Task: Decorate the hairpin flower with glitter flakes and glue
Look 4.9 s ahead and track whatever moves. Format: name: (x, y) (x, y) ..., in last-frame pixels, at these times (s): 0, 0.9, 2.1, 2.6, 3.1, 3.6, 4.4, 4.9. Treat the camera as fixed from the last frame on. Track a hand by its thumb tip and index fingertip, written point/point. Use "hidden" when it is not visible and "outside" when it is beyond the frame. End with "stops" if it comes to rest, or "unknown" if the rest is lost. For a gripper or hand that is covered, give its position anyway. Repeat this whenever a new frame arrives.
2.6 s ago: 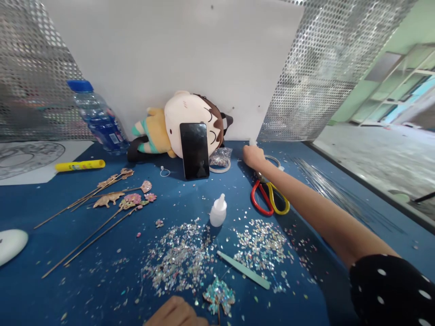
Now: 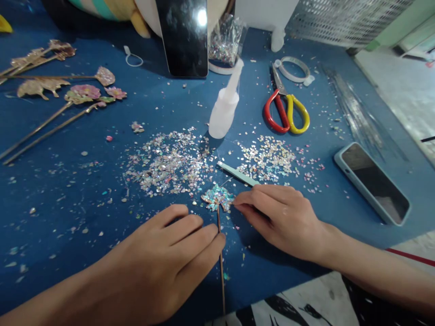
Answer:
right hand: (243, 203)/(236, 206) (244, 203)/(237, 204) (237, 39)/(239, 31) (236, 43)/(237, 35) (303, 51)/(296, 56) (249, 211)/(241, 212) (232, 214)/(226, 212) (237, 213)/(231, 212)

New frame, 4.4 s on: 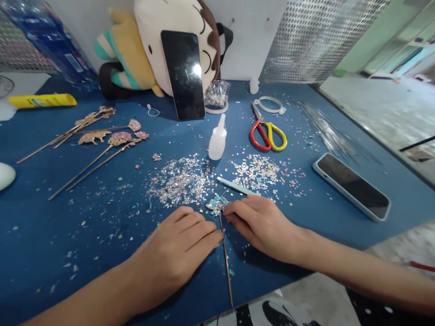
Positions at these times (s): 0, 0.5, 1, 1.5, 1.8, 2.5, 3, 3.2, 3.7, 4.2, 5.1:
hairpin with teal glitter flower: (218, 206) (218, 207) (218, 206) (221, 207) (221, 207) (222, 210) (218, 212) (222, 208) (258, 152) (239, 122) (224, 127)
left hand: (210, 243)/(223, 240) (212, 244)/(223, 240) (212, 244)/(223, 238) (214, 241)/(221, 240) (205, 229)/(214, 233) (196, 209)/(201, 211) (199, 213)/(197, 210) (197, 212)/(196, 209) (197, 214)/(196, 214) (191, 210)/(197, 212) (192, 205)/(196, 202)
right hand: (229, 214)/(226, 216) (234, 215)/(229, 214) (231, 211)/(233, 214) (265, 190)/(260, 190) (278, 196)/(270, 200) (240, 242)/(229, 242) (254, 235)/(238, 233) (259, 230)/(244, 229) (283, 168)/(270, 169) (250, 133)/(250, 129) (245, 122)/(246, 118)

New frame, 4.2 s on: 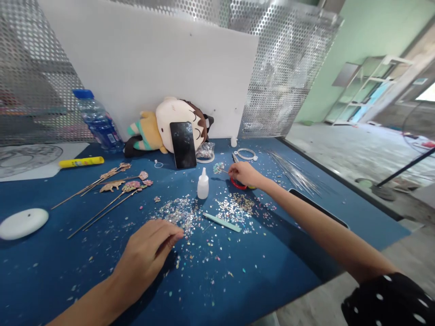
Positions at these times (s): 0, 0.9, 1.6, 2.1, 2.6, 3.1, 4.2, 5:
hairpin with teal glitter flower: (220, 168) (210, 172) (215, 148) (159, 174) (179, 194) (169, 214) (173, 220) (175, 221)
left hand: (177, 233)/(182, 237) (179, 232)/(183, 231) (182, 235)/(188, 226) (185, 244)/(190, 247) (180, 238)/(187, 238) (180, 231)/(183, 237) (184, 247)/(184, 254) (181, 244)/(185, 252)
right hand: (226, 176)/(228, 173) (224, 169)/(225, 165) (225, 157)/(226, 157) (184, 188)/(183, 190) (199, 216)/(202, 222) (185, 242)/(192, 248) (189, 231)/(182, 233) (181, 232)/(182, 231)

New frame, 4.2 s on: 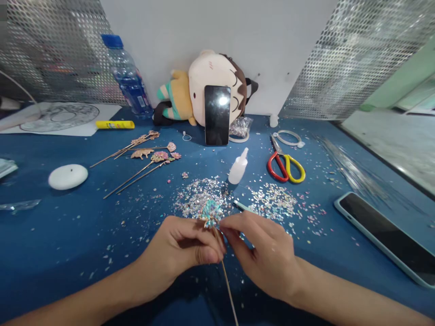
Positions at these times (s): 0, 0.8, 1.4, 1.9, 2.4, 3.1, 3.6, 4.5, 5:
hairpin with teal glitter flower: (211, 215) (213, 215) (217, 220) (217, 219) (216, 207) (218, 205) (213, 206) stops
left hand: (225, 256)/(224, 262) (223, 251)/(226, 263) (223, 252)/(228, 267) (226, 252)/(226, 266) (221, 245)/(217, 255) (223, 234)/(216, 249) (212, 233)/(213, 247) stops
right hand: (227, 229)/(219, 231) (219, 231)/(218, 227) (221, 231)/(220, 236) (222, 230)/(225, 237) (238, 208)/(238, 206) (242, 213)/(242, 206) (234, 216)/(233, 207) (236, 225)/(226, 203) (237, 225)/(227, 198)

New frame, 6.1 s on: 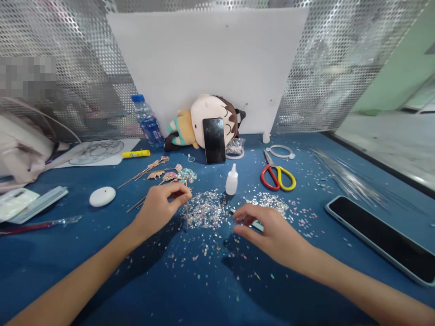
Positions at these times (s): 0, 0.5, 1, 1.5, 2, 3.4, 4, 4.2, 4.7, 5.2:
left hand: (191, 194)/(189, 200) (185, 187)/(180, 188) (186, 186)/(186, 182) (185, 183)/(184, 180) (199, 209)/(199, 216) (217, 222)/(215, 214) (208, 214)/(206, 202) (207, 213)/(205, 201) (210, 218)/(210, 207) (174, 188)/(171, 181)
right hand: (235, 226)/(233, 222) (246, 220)/(243, 220) (249, 217)/(245, 220) (251, 218)/(246, 221) (244, 224)/(251, 234) (225, 222)/(226, 221) (226, 221)/(226, 214) (227, 217)/(227, 211) (229, 217)/(228, 215) (233, 222)/(230, 211)

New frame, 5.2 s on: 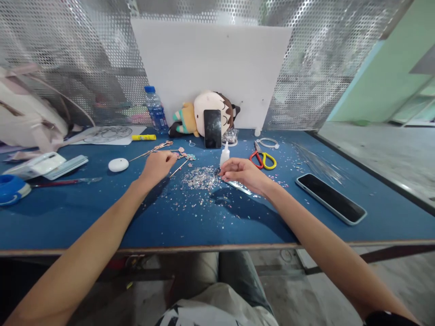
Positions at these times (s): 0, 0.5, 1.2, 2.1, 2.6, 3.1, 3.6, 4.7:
hairpin with teal glitter flower: (190, 158) (190, 157) (190, 157) (219, 165) (221, 175) (221, 178) (222, 178) (217, 175)
left hand: (179, 159)/(177, 155) (185, 163)/(183, 159) (187, 160)/(183, 155) (204, 167)/(202, 173) (204, 174)/(205, 179) (203, 179)/(203, 185) (203, 180)/(202, 188) (202, 176)/(203, 181)
right hand: (224, 175)/(222, 169) (225, 176)/(221, 167) (225, 165)/(219, 170) (227, 180)/(221, 174) (217, 195)/(217, 178) (215, 196)/(215, 179) (215, 194)/(215, 179) (221, 195)/(220, 207)

